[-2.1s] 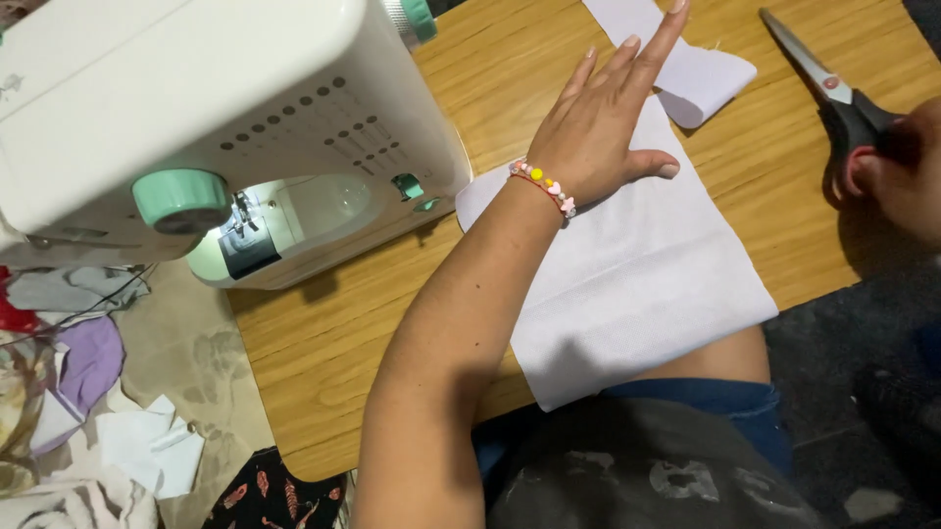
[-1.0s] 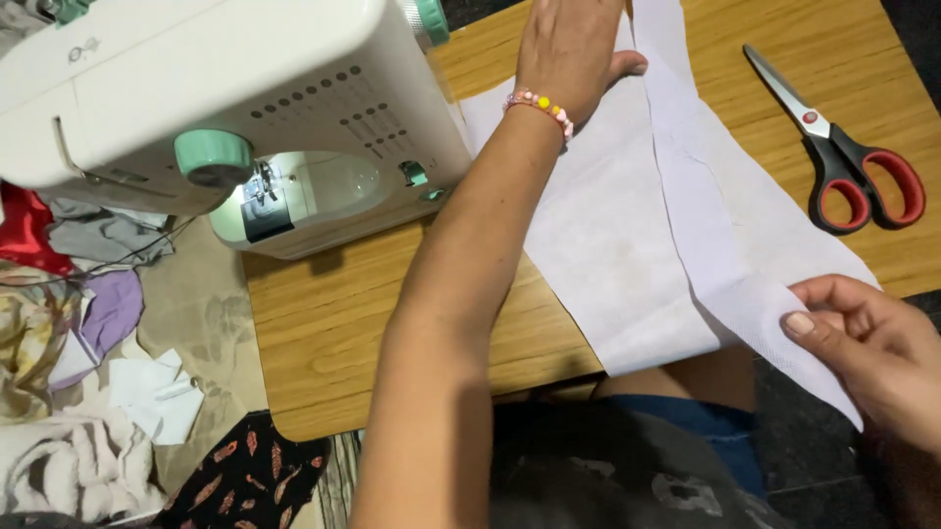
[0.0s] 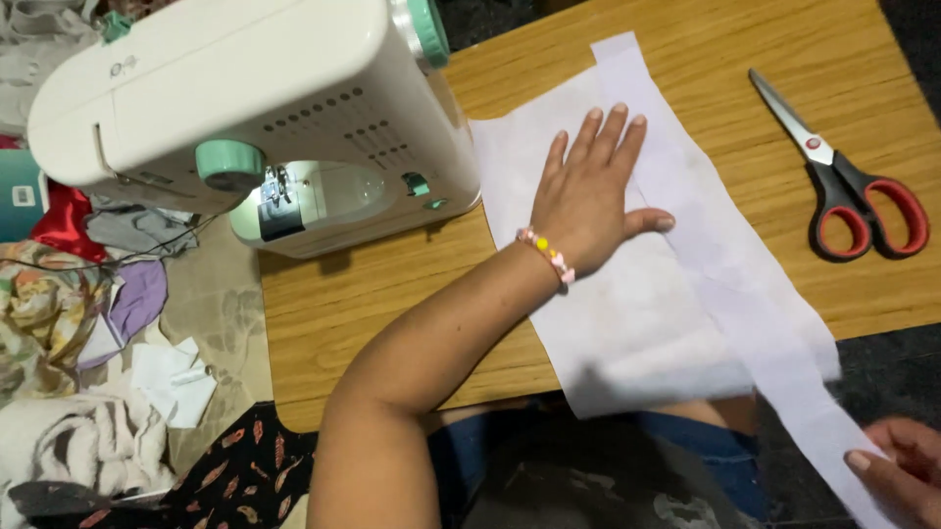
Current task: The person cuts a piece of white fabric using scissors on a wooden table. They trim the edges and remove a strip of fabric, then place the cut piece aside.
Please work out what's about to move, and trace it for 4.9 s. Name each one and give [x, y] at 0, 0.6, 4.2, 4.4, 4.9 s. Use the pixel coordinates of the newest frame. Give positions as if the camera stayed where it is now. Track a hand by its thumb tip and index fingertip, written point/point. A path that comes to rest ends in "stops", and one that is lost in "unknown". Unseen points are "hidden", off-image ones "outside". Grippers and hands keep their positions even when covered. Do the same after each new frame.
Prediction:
large white fabric piece: [647, 242] [635, 247] [636, 267] [622, 225] [617, 227]
long white fabric strip: [720, 272] [739, 280] [742, 244] [738, 219] [737, 223]
left hand: [671, 217]/[637, 121] [670, 207]/[658, 121] unknown
right hand: [843, 446]/[856, 455] [827, 468]/[823, 447] [776, 357]/[766, 367] [780, 357]/[763, 368] [778, 381]/[762, 363]

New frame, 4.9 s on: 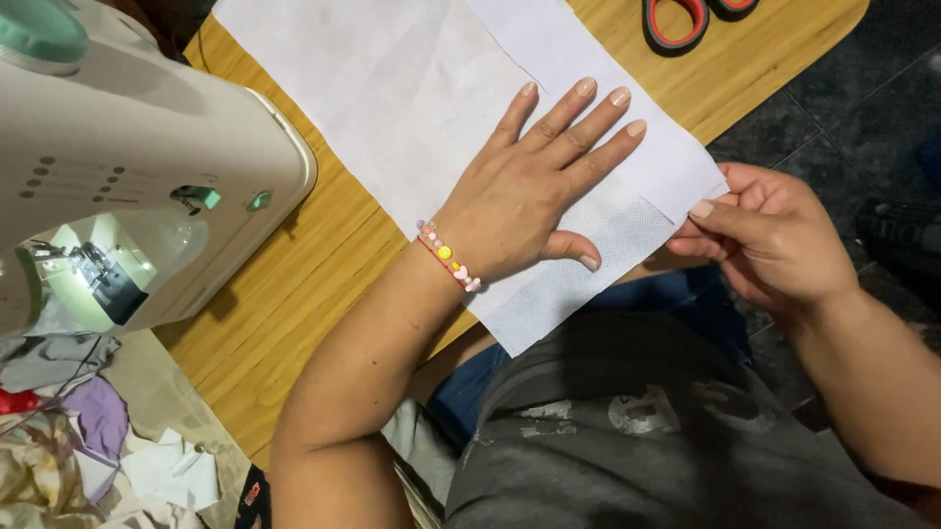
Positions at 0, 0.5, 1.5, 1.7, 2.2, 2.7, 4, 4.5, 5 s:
large white fabric piece: [463, 125] [470, 120] [465, 119] [465, 103] [462, 86] [470, 94] [493, 117] [487, 144] [492, 162]
long white fabric strip: [566, 59] [570, 58] [555, 48] [553, 39] [535, 12] [546, 23] [593, 136] stops
left hand: [602, 277]/[637, 131] [596, 280]/[644, 141] [600, 270]/[642, 129] [596, 240]/[608, 95] [592, 229]/[602, 84] [591, 190]/[567, 33] [587, 334]/[579, 199] [571, 257]/[591, 199] [573, 261]/[582, 204]
right hand: [687, 203]/[669, 191] [721, 222]/[677, 186] [701, 186]/[683, 190] stops

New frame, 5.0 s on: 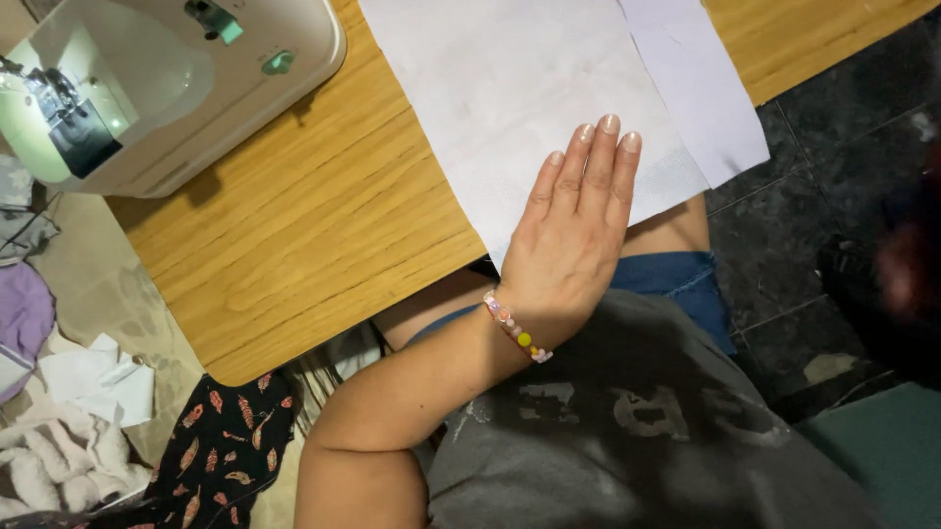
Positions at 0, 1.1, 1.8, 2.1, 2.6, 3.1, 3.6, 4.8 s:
scissors with black and red handles: hidden [747, 269] [741, 262] [738, 263] [729, 247] [720, 245] [719, 220] [707, 186]
large white fabric piece: [544, 73] [539, 76] [537, 76] [534, 73] [534, 74] [531, 73] [531, 73] [516, 62]
left hand: [604, 197]/[629, 135] [594, 202]/[624, 139] [595, 203]/[626, 141] [595, 207]/[626, 141] [602, 203]/[627, 143] [603, 206]/[627, 145] [607, 214]/[632, 149] [610, 216]/[632, 156]
right hand: [880, 251]/[897, 280] [759, 348]/[735, 333] [747, 328]/[736, 325] [745, 325]/[743, 331] [739, 315]/[722, 316] [727, 302]/[734, 326] [735, 284]/[729, 297] [726, 245]/[732, 276]

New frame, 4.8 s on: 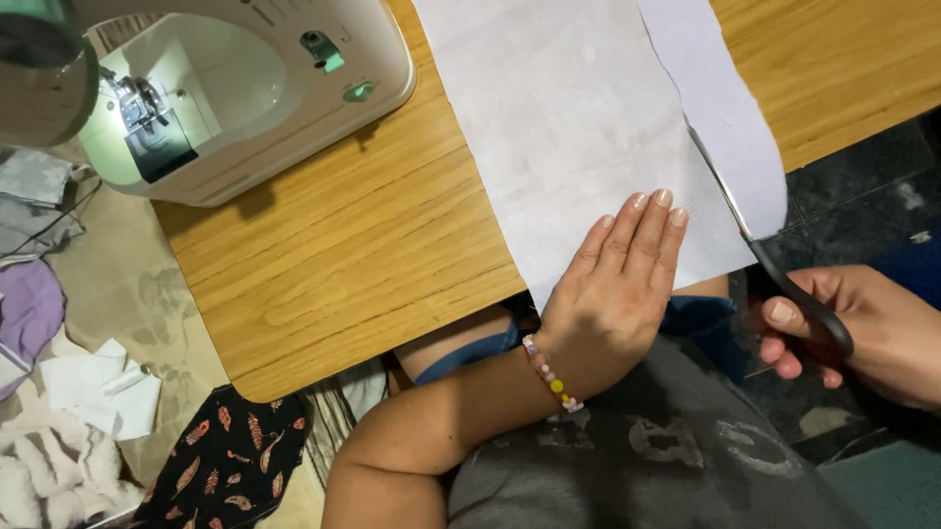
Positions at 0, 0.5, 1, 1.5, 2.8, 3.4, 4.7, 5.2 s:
scissors with black and red handles: [757, 247] [750, 218] [753, 212] [748, 194] [738, 159] [730, 152] [714, 105] [726, 126]
large white fabric piece: [581, 118] [584, 115] [585, 107] [581, 101] [585, 100] [580, 94] [575, 100] [585, 116]
left hand: [660, 266]/[684, 212] [662, 270]/[685, 216] [664, 271]/[687, 220] [666, 275]/[687, 222] [663, 295]/[687, 239] [664, 300]/[688, 241] [672, 316]/[691, 255] [653, 242]/[630, 99]
right hand: [754, 302]/[759, 332] [756, 262]/[753, 301] [764, 252]/[756, 301] [758, 233]/[753, 279] [750, 188]/[743, 243] [739, 187]/[746, 233] [716, 139]/[727, 208] [728, 158]/[735, 209]

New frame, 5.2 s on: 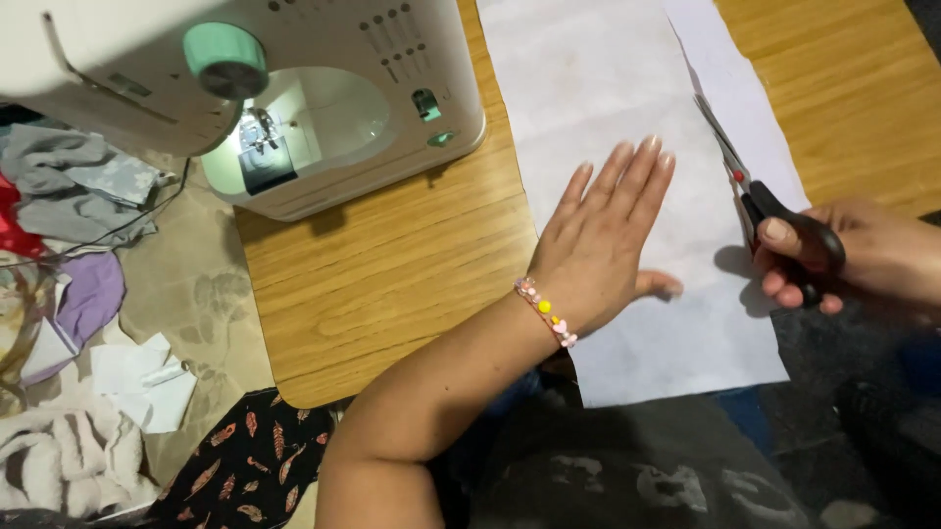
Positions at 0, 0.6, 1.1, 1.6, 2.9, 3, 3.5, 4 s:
scissors with black and red handles: [753, 197] [745, 188] [746, 185] [742, 173] [727, 125] [726, 127] [726, 109] [719, 107]
large white fabric piece: [625, 176] [613, 150] [612, 143] [615, 137] [610, 123] stops
left hand: [681, 296]/[669, 166] [673, 331]/[670, 207] [672, 329]/[671, 211] [676, 332]/[672, 211] [674, 334]/[673, 212] [672, 334]/[673, 212] [671, 335]/[675, 217] [674, 338]/[677, 219]
right hand: [754, 225]/[759, 273] [752, 214]/[748, 265] [750, 212]/[751, 264] [744, 205]/[749, 256] [728, 146]/[735, 205] [727, 149]/[736, 207] [727, 127]/[730, 179] [720, 134]/[734, 190]

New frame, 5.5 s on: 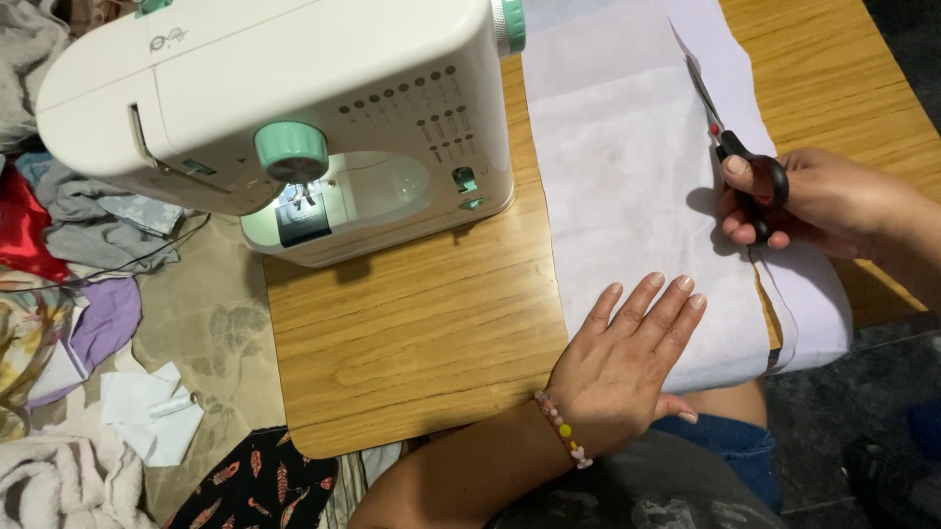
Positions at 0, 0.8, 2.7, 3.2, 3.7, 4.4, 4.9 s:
scissors with black and red handles: [726, 147] [722, 149] hidden hidden hidden [779, 195] [769, 247]
large white fabric piece: [640, 184] [647, 197] [634, 207] [640, 209] [618, 198] [611, 194] [615, 201]
long white fabric strip: [747, 125] [747, 125] hidden hidden hidden [807, 161] [807, 161]
left hand: [695, 421]/[699, 298] [684, 225]/[647, 122] [657, 254]/[624, 155] [652, 205]/[617, 111] [750, 352]/[797, 230] [700, 340]/[744, 264] [688, 355]/[735, 297]

